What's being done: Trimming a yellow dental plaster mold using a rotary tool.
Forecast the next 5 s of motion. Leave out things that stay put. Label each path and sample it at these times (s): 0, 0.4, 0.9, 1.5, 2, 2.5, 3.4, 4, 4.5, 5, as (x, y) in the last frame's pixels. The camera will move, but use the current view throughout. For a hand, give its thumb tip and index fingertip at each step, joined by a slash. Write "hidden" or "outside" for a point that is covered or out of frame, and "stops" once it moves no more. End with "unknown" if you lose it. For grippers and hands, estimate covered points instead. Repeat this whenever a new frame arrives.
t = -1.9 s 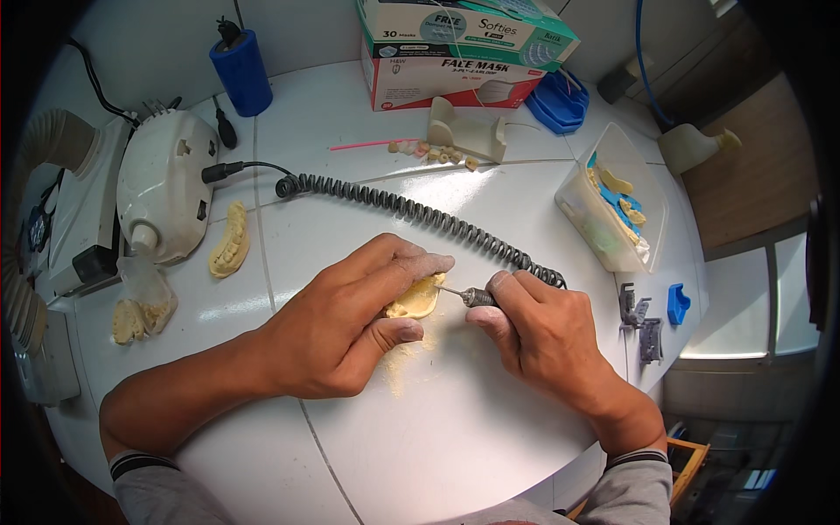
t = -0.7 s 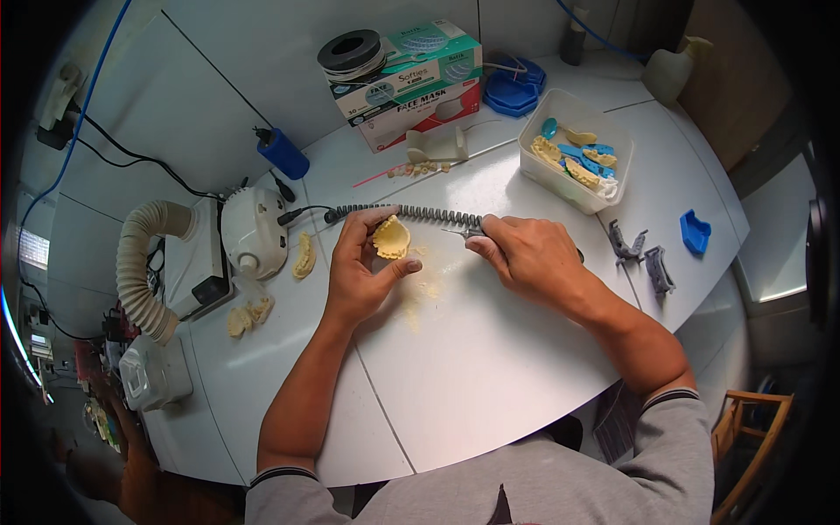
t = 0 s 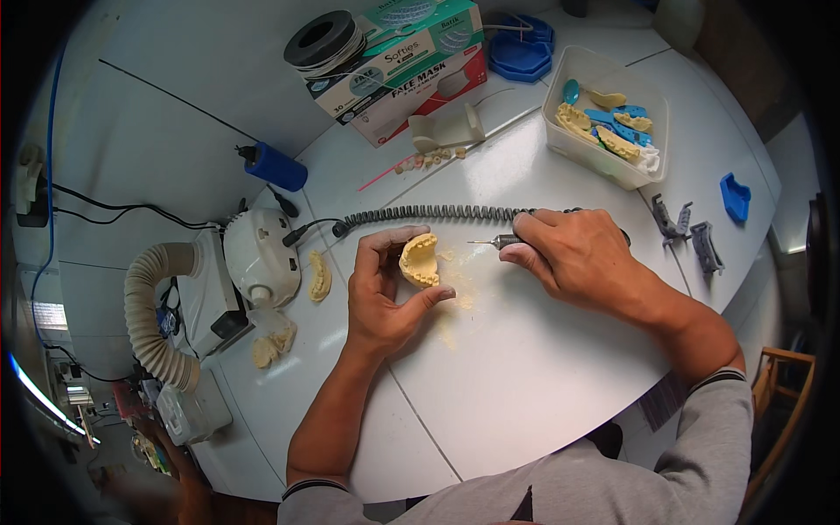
yellow dental plaster mold: (419, 260) (410, 258) (421, 267) (441, 284) (443, 293) (444, 291) stops
black rotary handpiece with coiled cord: (545, 241) (546, 243) (545, 244) (535, 268) stops
left hand: (450, 294)/(414, 231) (427, 279)/(412, 224) (444, 298)/(410, 239) (464, 321)/(435, 250) (471, 327)/(451, 257) stops
right hand: (501, 256)/(533, 243) (503, 258)/(534, 246) (502, 260)/(532, 246) (497, 284)/(525, 267) (499, 292)/(527, 274) (498, 294)/(524, 276) (497, 297)/(524, 279) (497, 299)/(523, 279) (496, 299)/(523, 280) (497, 291)/(524, 271)

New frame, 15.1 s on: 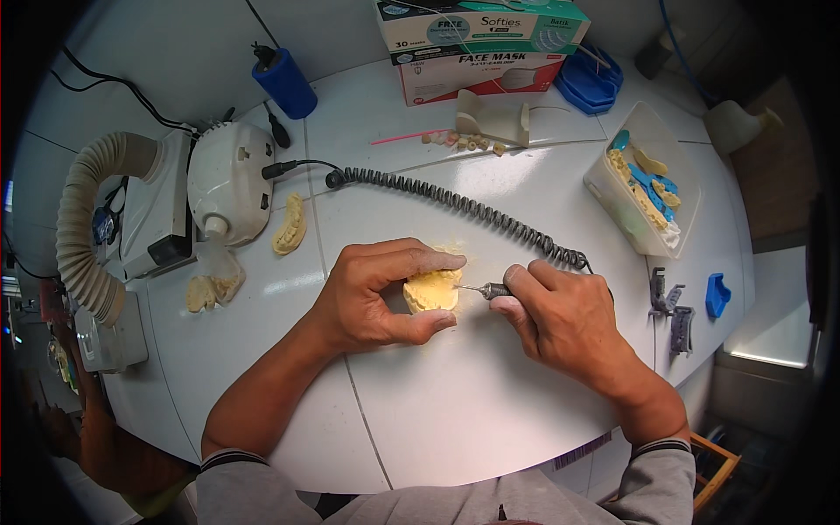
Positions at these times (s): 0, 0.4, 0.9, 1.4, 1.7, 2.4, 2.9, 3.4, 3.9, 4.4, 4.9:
yellow dental plaster mold: (432, 290) (431, 291) (441, 276) stops
black rotary handpiece with coiled cord: (532, 297) (532, 296) (547, 286) (555, 273) (541, 289) stops
left hand: (437, 328)/(456, 264) (442, 332)/(457, 265) (457, 331)/(467, 240) (455, 315)/(464, 238) (458, 317)/(456, 239) (464, 319)/(440, 243) (463, 317)/(437, 242) (464, 316)/(437, 243) (464, 319)/(444, 243) (460, 316)/(453, 242) (449, 307)/(455, 239)
right hand: (490, 304)/(518, 290) (487, 305)/(517, 290) (506, 287)/(530, 280) (517, 267)/(539, 265) (498, 288)/(522, 277) (489, 293)/(518, 278) stops

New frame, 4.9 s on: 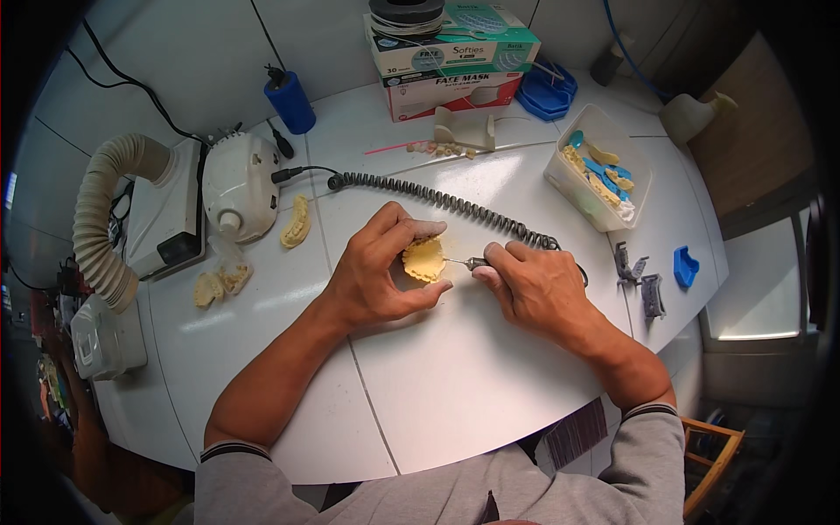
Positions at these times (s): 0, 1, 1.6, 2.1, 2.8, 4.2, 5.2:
yellow dental plaster mold: (424, 259) (424, 259) (424, 258) (423, 259) (424, 261) (442, 233) (432, 177)
black rotary handpiece with coiled cord: (513, 270) (512, 270) (512, 270) (511, 275) (510, 273) (533, 214) (518, 209)
left hand: (437, 289)/(439, 229) (436, 290)/(441, 229) (437, 288)/(439, 229) (443, 288)/(434, 232) (442, 290)/(434, 232) (431, 256)/(459, 211) (434, 207)/(436, 146)
right hand: (473, 275)/(495, 265) (473, 275)/(495, 265) (474, 275)/(496, 266) (471, 278)/(494, 268) (469, 278)/(494, 269) (497, 197)/(510, 203) (483, 197)/(498, 193)

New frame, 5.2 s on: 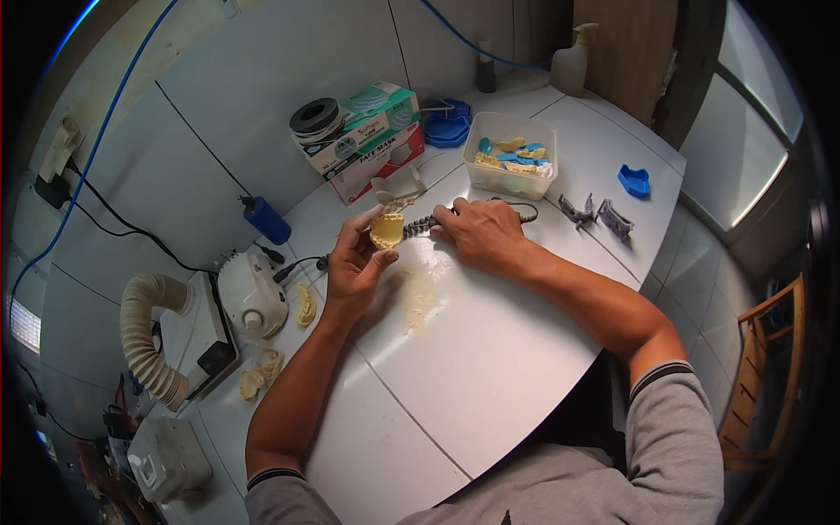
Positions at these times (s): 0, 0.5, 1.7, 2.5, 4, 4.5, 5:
yellow dental plaster mold: (386, 230) (394, 240) (406, 254) (419, 260) stops
left hand: (397, 250)/(379, 206) (412, 268)/(388, 223) (425, 283)/(408, 230) (426, 281)/(417, 243) (420, 280)/(418, 252) stops
right hand: (434, 227)/(446, 220) (452, 234)/(433, 215) (452, 249)/(423, 240) (440, 279)/(425, 253) (438, 262)/(422, 239) (440, 262)/(424, 242) (439, 264)/(430, 239)

